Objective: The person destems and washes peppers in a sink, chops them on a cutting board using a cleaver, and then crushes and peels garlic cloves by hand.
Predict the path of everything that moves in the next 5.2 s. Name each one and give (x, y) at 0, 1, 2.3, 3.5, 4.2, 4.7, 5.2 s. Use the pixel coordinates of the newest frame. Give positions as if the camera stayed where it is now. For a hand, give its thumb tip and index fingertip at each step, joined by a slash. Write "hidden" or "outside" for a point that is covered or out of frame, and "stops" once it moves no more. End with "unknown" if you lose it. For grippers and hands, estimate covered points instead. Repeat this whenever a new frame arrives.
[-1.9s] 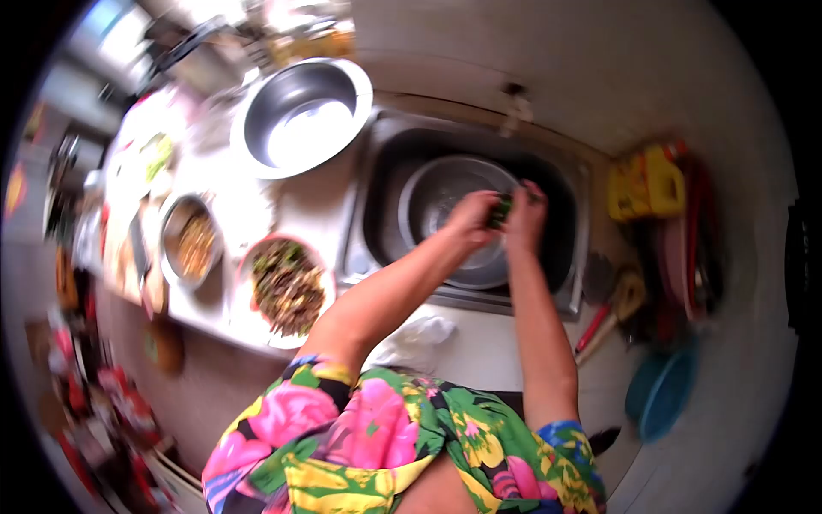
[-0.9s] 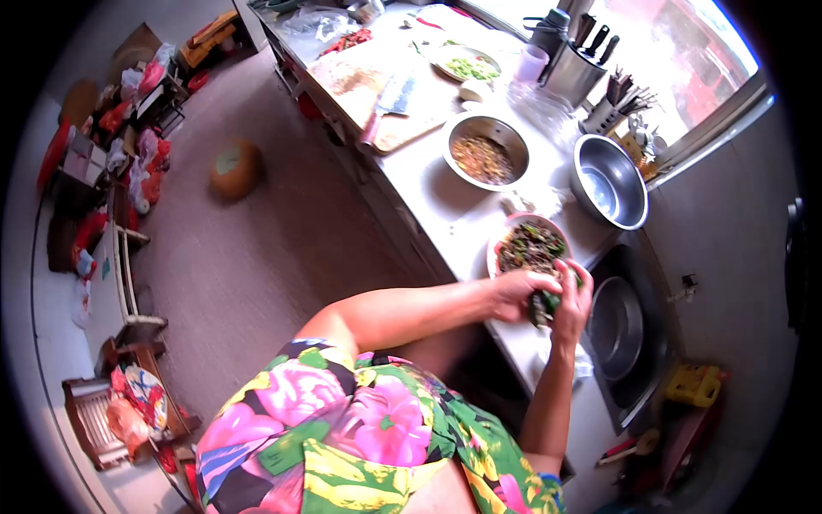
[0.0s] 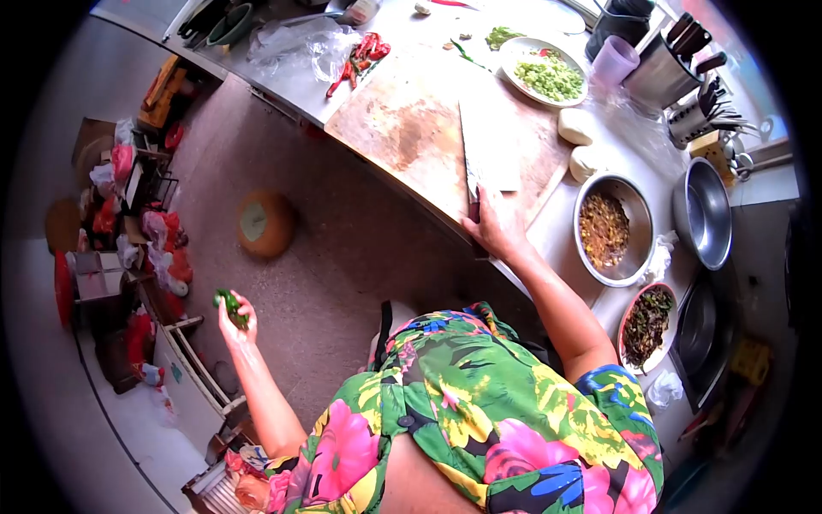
steel cleaver: (488, 152) (469, 117) (459, 164) (539, 221) (549, 318) (504, 162) (496, 159)
bunch of green peppers: (232, 308) (254, 155) (282, 101) (455, 100) (444, 91) (438, 89) (435, 94)
short green pepper: hidden hidden hidden hidden (473, 93) (473, 93) (468, 115)
left hand: (221, 298)/(227, 292) (250, 143)/(260, 137) (285, 101)/(301, 96) (453, 116)/(466, 101) (551, 250)/(563, 240) (442, 80)/(451, 70) (460, 132)/(475, 131)
right hand: (466, 218)/(483, 186) (445, 177)/(462, 159) (422, 207)/(422, 208) (500, 279)/(495, 278) (486, 362)/(488, 359) (478, 217)/(485, 222) (463, 201)/(469, 193)

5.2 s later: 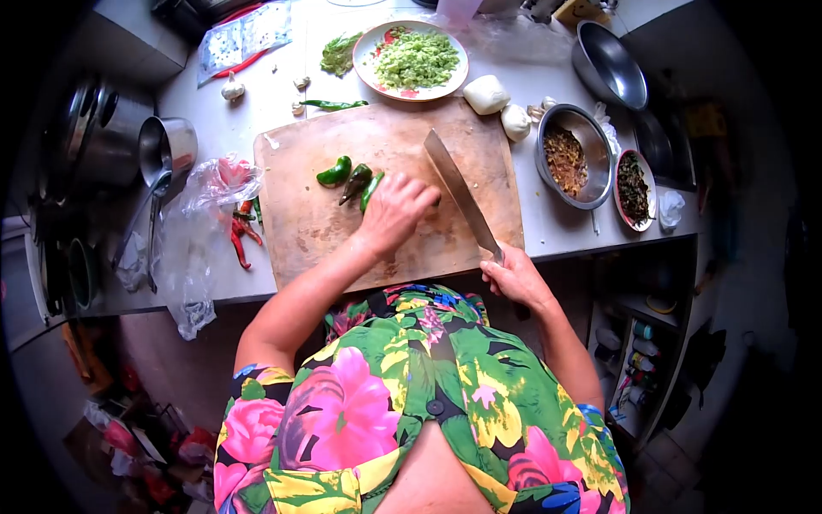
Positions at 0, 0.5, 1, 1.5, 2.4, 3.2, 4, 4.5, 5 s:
steel cleaver: (460, 193) (442, 200) (436, 208) (421, 194) (428, 205) (432, 167) (442, 165) (427, 179) (420, 175)
short green pepper: (399, 172) (421, 203) (426, 200) (418, 201) (420, 199) (431, 188) stops
left hand: (420, 203)/(433, 191) (429, 227)/(434, 216) (430, 214)/(434, 203) (427, 218)/(431, 207) (426, 218)/(428, 207) (430, 209)/(433, 201) (441, 205)/(444, 196) stops
right hand: (484, 263)/(476, 248) (489, 241)/(489, 255) (495, 246)/(496, 255) (475, 230)/(479, 239) (482, 244)/(487, 256) (479, 209)/(482, 228) (489, 207)/(493, 235) (480, 219)/(485, 237) (467, 217)/(472, 231)

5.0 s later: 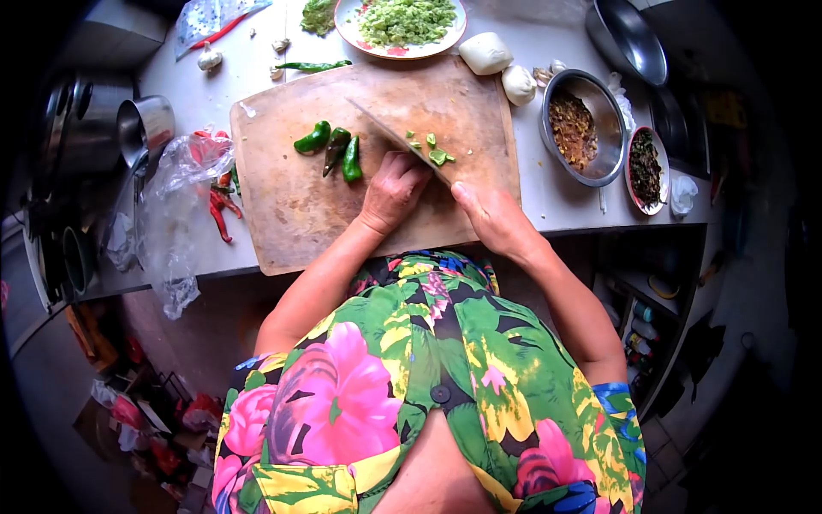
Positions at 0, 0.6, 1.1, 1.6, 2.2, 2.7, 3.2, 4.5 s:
steel cleaver: (402, 141) (387, 129) (409, 137) (399, 148) (404, 136) (388, 145) (384, 142) (438, 155)
bright green pepper: (352, 159) (352, 159) (352, 159) (352, 159) (352, 159) (352, 159) (352, 159) (407, 186)
left hand: (423, 176)/(427, 167) (418, 176)/(420, 169) (418, 177)/(422, 172) (418, 180)/(416, 174) (421, 183)/(422, 177) (417, 184)/(420, 179) (412, 189)/(416, 182) (391, 192)/(398, 180)
right hand: (454, 190)/(462, 205) (434, 176)/(444, 195) (457, 187)/(460, 208) (453, 194)/(468, 215) (452, 185)/(454, 205) (438, 194)/(445, 211) (436, 189)/(440, 205) (483, 200)/(490, 249)

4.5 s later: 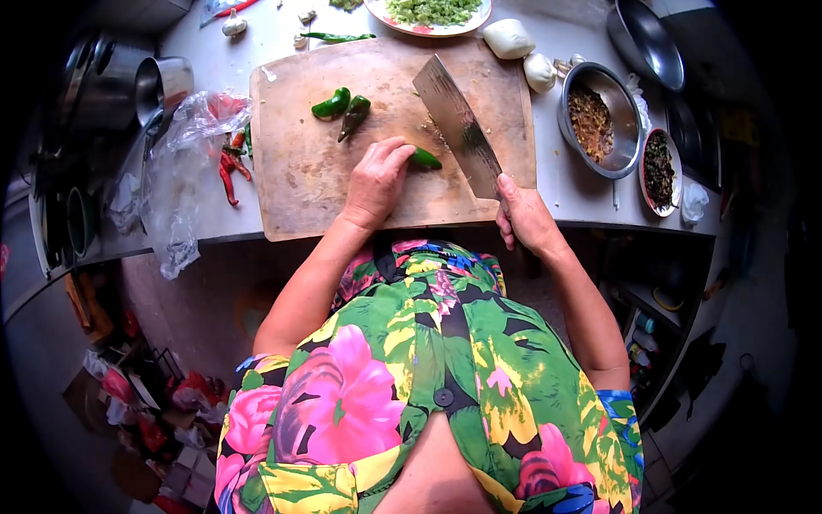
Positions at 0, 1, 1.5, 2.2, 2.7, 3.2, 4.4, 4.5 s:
steel cleaver: (457, 126) (394, 148) (402, 163) (402, 154) (395, 155) (393, 130) (397, 124) (383, 136)
left hand: (406, 161)/(414, 149) (406, 176)/(416, 163) (406, 185)/(423, 167) (410, 184)/(419, 171) (412, 186)/(418, 177) (409, 188)/(417, 179) (405, 166)/(413, 154) (404, 168)/(413, 154)
right hand: (501, 175)/(505, 228) (458, 185)/(468, 184) (485, 196)/(482, 194) (482, 192)/(479, 193) (472, 189)/(470, 186) (460, 180)/(462, 182) (463, 176)/(464, 179) (465, 183)/(466, 186)

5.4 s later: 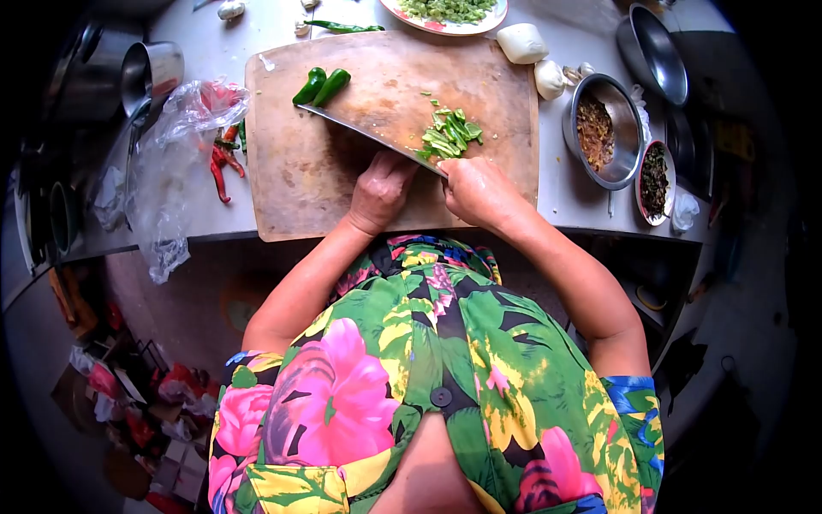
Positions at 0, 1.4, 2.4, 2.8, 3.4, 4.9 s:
steel cleaver: (371, 136) (391, 118) (389, 145) (360, 134) (390, 136) (393, 124)
right hand: (455, 182)/(454, 186) (451, 175)/(452, 179) (472, 192)/(473, 192) (443, 173)/(445, 175) (464, 180)/(468, 180) (458, 175)/(461, 179)

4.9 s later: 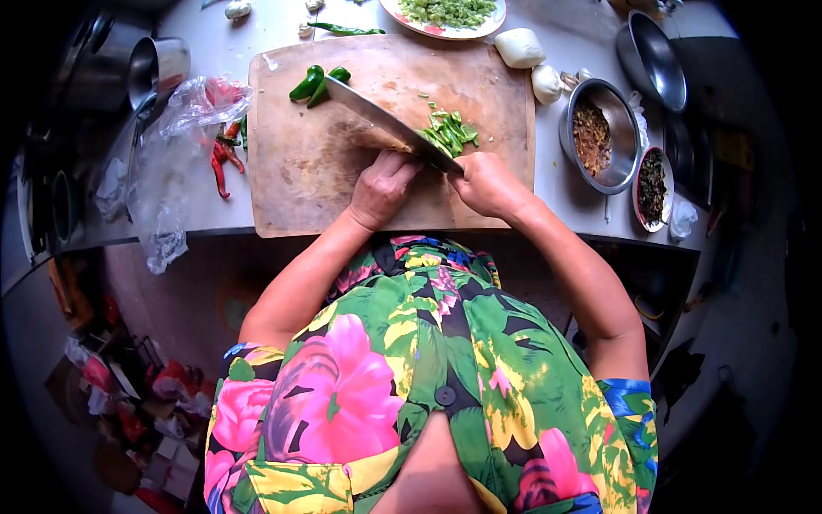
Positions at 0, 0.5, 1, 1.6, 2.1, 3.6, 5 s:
steel cleaver: (392, 125) (396, 122) (374, 139) (427, 153) (394, 148) (381, 112) (351, 125)
dark green pepper: (329, 85) (329, 85) (329, 85) (362, 127) (386, 159) (393, 152) (395, 149)
left hand: (410, 176)/(421, 162) (411, 174)/(421, 163) (410, 176)/(418, 163) (348, 85)/(347, 65) (399, 183)/(400, 169) (404, 178)/(406, 167) (384, 177)/(384, 170)
right hand: (455, 176)/(457, 180) (458, 178)/(458, 181) (455, 182)/(458, 185) (471, 217)/(484, 234) (453, 206)/(456, 204) (440, 176)/(440, 177) (441, 152)/(436, 152)

